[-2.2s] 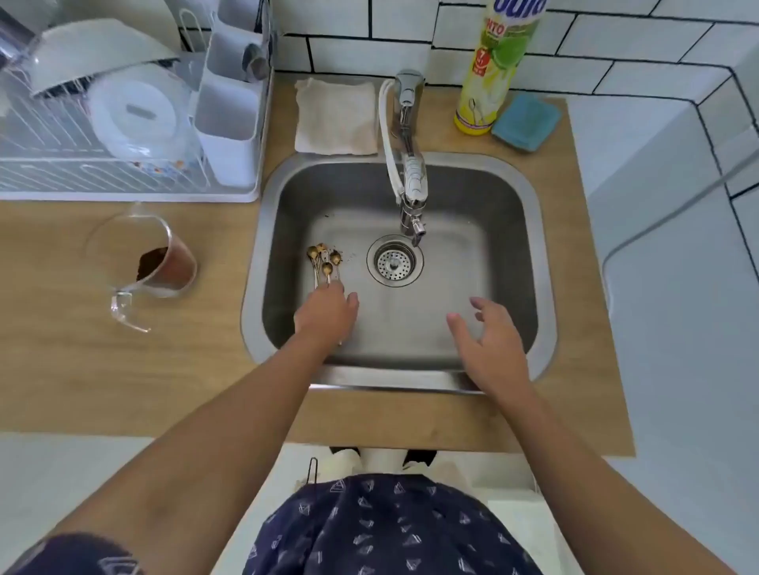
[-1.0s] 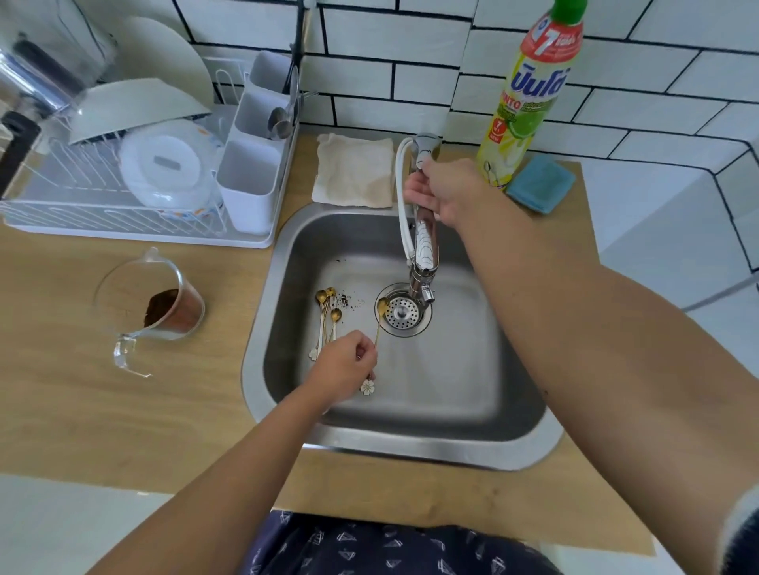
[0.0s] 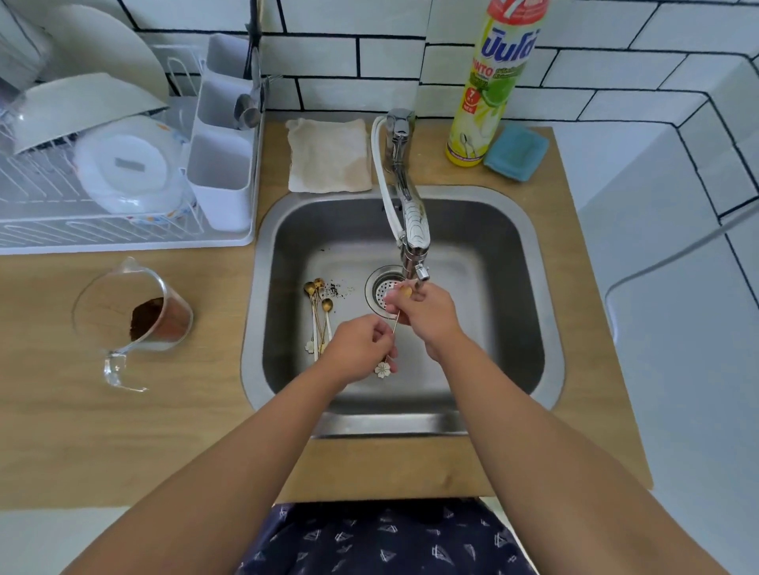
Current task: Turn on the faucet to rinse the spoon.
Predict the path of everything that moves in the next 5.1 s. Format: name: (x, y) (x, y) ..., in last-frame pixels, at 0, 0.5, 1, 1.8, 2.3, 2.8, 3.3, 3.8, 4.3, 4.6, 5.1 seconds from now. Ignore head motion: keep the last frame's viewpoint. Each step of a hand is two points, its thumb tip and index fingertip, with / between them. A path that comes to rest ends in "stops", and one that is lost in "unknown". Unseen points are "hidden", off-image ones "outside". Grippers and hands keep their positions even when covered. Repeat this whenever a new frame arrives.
gold spoon with flower-shaped end: (395, 327) (389, 323) (394, 314) (386, 319) (384, 321) (438, 282) (435, 287) (430, 293) (397, 298) (403, 296) (394, 303)
left hand: (388, 335)/(391, 341) (385, 329)/(387, 337) (386, 322)/(389, 328) (381, 323)/(388, 334) (380, 326)/(387, 346) (416, 286)/(415, 290) (416, 281)/(415, 289) (414, 298)/(418, 302) (374, 308)/(378, 319) (384, 304)/(388, 317) (379, 315)/(385, 329)
right hand: (389, 294)/(391, 294) (394, 292)/(389, 293) (398, 286)/(393, 285) (399, 292)/(391, 284) (390, 298)/(389, 289) (451, 278)/(448, 278) (446, 278)/(448, 280) (447, 278)/(445, 280) (401, 290)/(398, 294) (412, 283)/(409, 285) (389, 299)/(387, 302)

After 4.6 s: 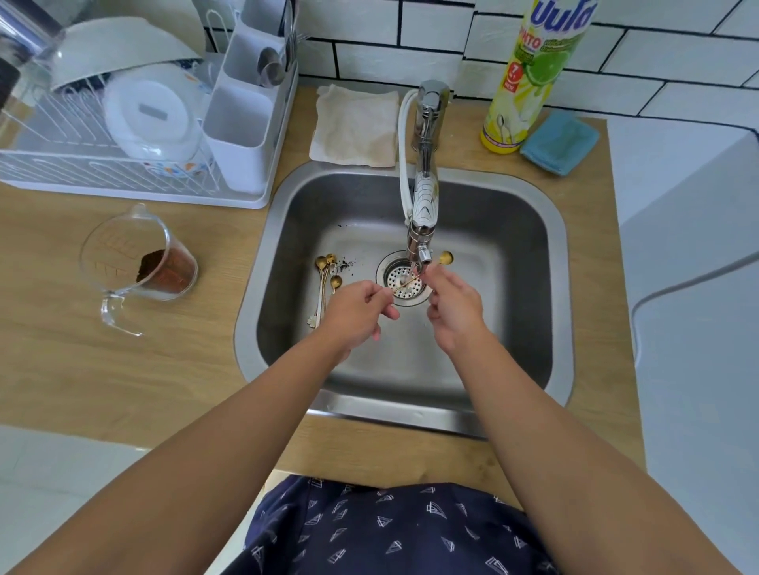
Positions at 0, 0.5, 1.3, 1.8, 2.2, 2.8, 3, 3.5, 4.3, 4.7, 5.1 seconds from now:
gold spoon with flower-shaped end: (409, 282) (398, 288) (396, 295) (399, 301) (383, 311) (384, 313) (381, 307) (380, 312) (445, 277) (445, 272) (441, 280)
left hand: (387, 287)/(390, 301) (381, 297)/(383, 312) (387, 297)/(393, 324) (385, 310)/(398, 324) (372, 332)/(374, 346) (372, 336)/(372, 350) (368, 316)/(357, 341) (368, 320)/(365, 349) (414, 269)/(427, 274) (412, 272)/(418, 289) (419, 285)/(427, 290)
right hand: (421, 269)/(418, 272) (394, 282)/(391, 285) (388, 295)/(387, 299) (411, 274)/(423, 263) (397, 277)/(394, 274) (403, 280)/(396, 269) (404, 277)/(405, 273) (412, 270)/(401, 273) (462, 267)/(456, 264) (454, 263)/(451, 264) (453, 266)/(444, 267)

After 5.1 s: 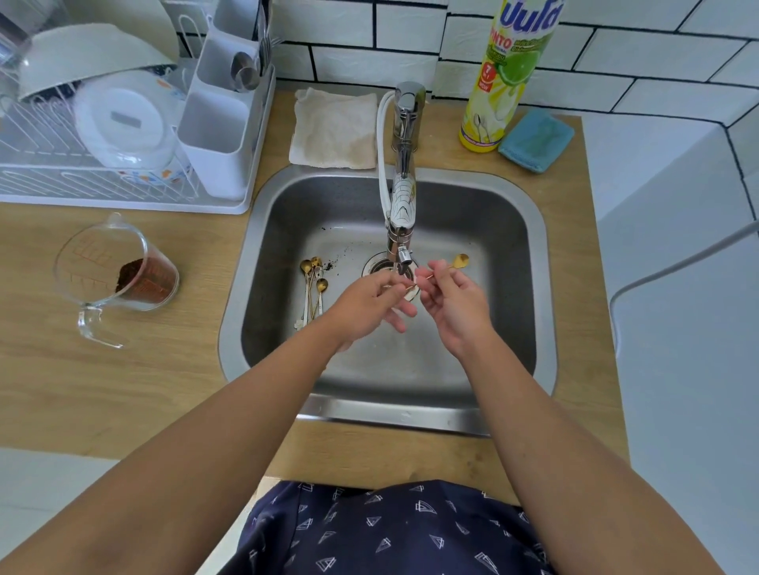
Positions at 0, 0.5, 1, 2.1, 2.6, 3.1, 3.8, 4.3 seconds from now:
gold spoon with flower-shaped end: (425, 280) (384, 299) (378, 298) (375, 308) (366, 306) (366, 307) (426, 269) (438, 258)
left hand: (403, 285)/(411, 291) (367, 310)/(367, 326) (369, 306)/(367, 321) (354, 325)/(359, 346) (351, 317)/(335, 352) (355, 316)/(360, 335) (394, 266)/(398, 281) (405, 273)/(405, 275)
right hand: (436, 265)/(427, 266) (389, 275)/(386, 284) (373, 292)/(372, 293) (391, 276)/(388, 280) (382, 276)/(380, 276) (392, 270)/(384, 278) (431, 261)/(425, 262) (440, 249)/(437, 252)

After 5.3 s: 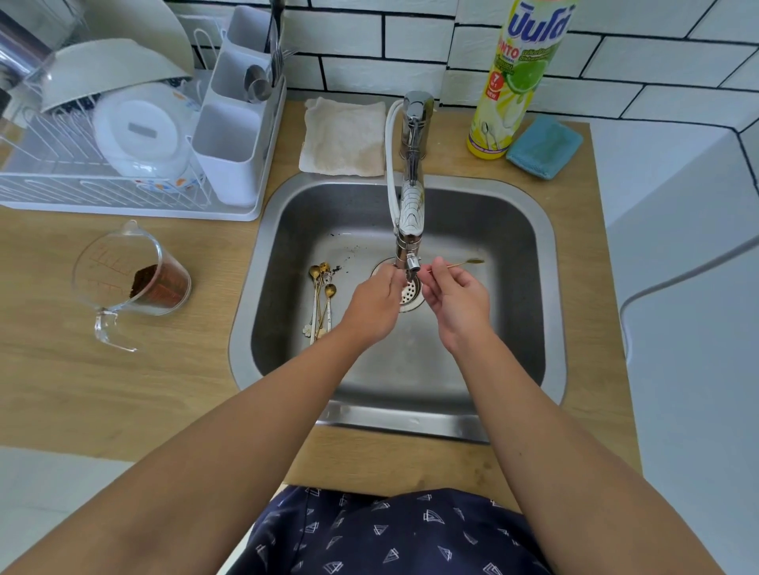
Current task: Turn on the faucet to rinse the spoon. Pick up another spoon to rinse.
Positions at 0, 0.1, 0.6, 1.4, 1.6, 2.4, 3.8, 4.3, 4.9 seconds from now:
gold spoon with flower-shaped end: (435, 267) (435, 268) (463, 286) (460, 297) (458, 300) (429, 298) (424, 294) (431, 298) (422, 294)
gold spoon with flower-shaped end: (328, 318) (328, 318) (328, 318) (320, 312) (322, 307) (392, 304) (391, 304) (392, 300) (385, 306)
left hand: (398, 269)/(405, 283) (400, 271)/(407, 292) (381, 310)/(369, 315) (313, 315)/(309, 307) (313, 309)/(313, 305) (386, 308)/(399, 316) (389, 303)/(395, 313) (389, 298)/(398, 318) (385, 298)/(392, 318)
right hand: (435, 262)/(433, 266) (437, 259)/(433, 265) (457, 272)/(451, 277) (458, 274)/(438, 272) (456, 278)/(437, 275) (395, 287)/(397, 279) (399, 284)/(395, 280) (402, 280)/(402, 285) (390, 283)/(394, 278)

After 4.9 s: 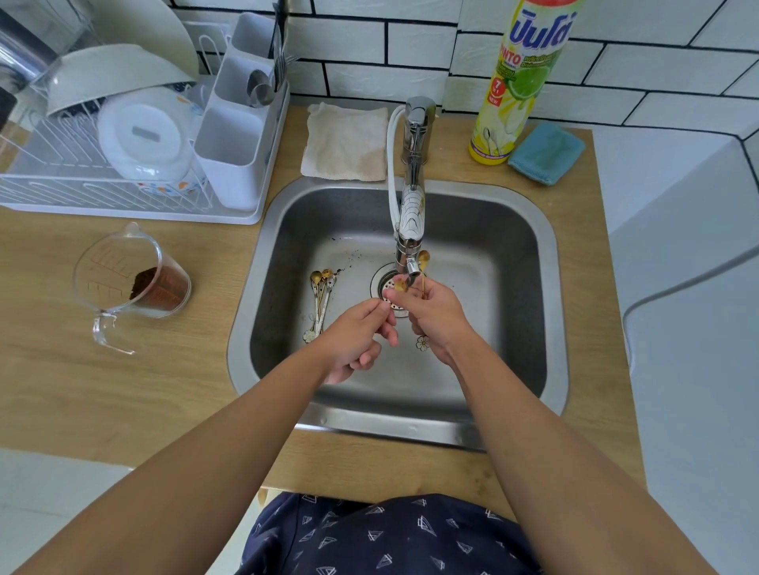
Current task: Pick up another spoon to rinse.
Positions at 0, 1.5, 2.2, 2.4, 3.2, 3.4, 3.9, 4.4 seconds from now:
gold spoon with flower-shaped end: (422, 299) (459, 296) (471, 301) (460, 302) (455, 300) (464, 297) stops
gold spoon with flower-shaped end: (384, 311) (426, 283) (439, 282) (427, 286) (423, 280) (429, 279) (428, 280) (430, 274)
left hand: (385, 303)/(392, 323) (401, 292)/(405, 293) (409, 282)/(415, 284) (416, 283)/(409, 295) (400, 276)/(394, 294) (408, 285)/(409, 292) (402, 278)/(408, 286) (403, 276)/(404, 297)
right hand: (390, 288)/(394, 282) (443, 268)/(429, 280) (457, 273)/(449, 281) (445, 275)/(440, 284) (434, 269)/(427, 279) (441, 267)/(435, 278) (439, 269)/(432, 271) (444, 262)/(438, 270)

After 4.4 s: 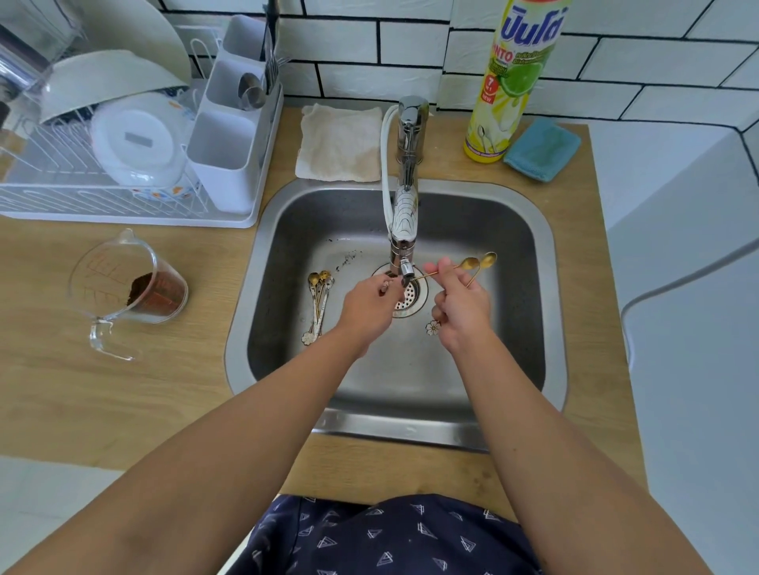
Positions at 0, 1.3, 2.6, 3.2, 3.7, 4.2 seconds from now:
gold spoon with flower-shaped end: (460, 293) (420, 297) (435, 289) (412, 298) (429, 289) (411, 305)
gold spoon with flower-shaped end: (427, 274) (392, 292) (392, 294) (379, 296) (390, 292) (380, 293)
left hand: (400, 277)/(401, 298) (375, 301)/(380, 317) (375, 307)/(388, 328) (371, 297)/(382, 317) (380, 307)/(385, 321) (372, 297)/(369, 311)
right hand: (441, 262)/(435, 270) (390, 286)/(389, 284) (408, 274)/(405, 271) (381, 284)/(378, 288) (399, 273)/(399, 272) (380, 288)/(381, 295)

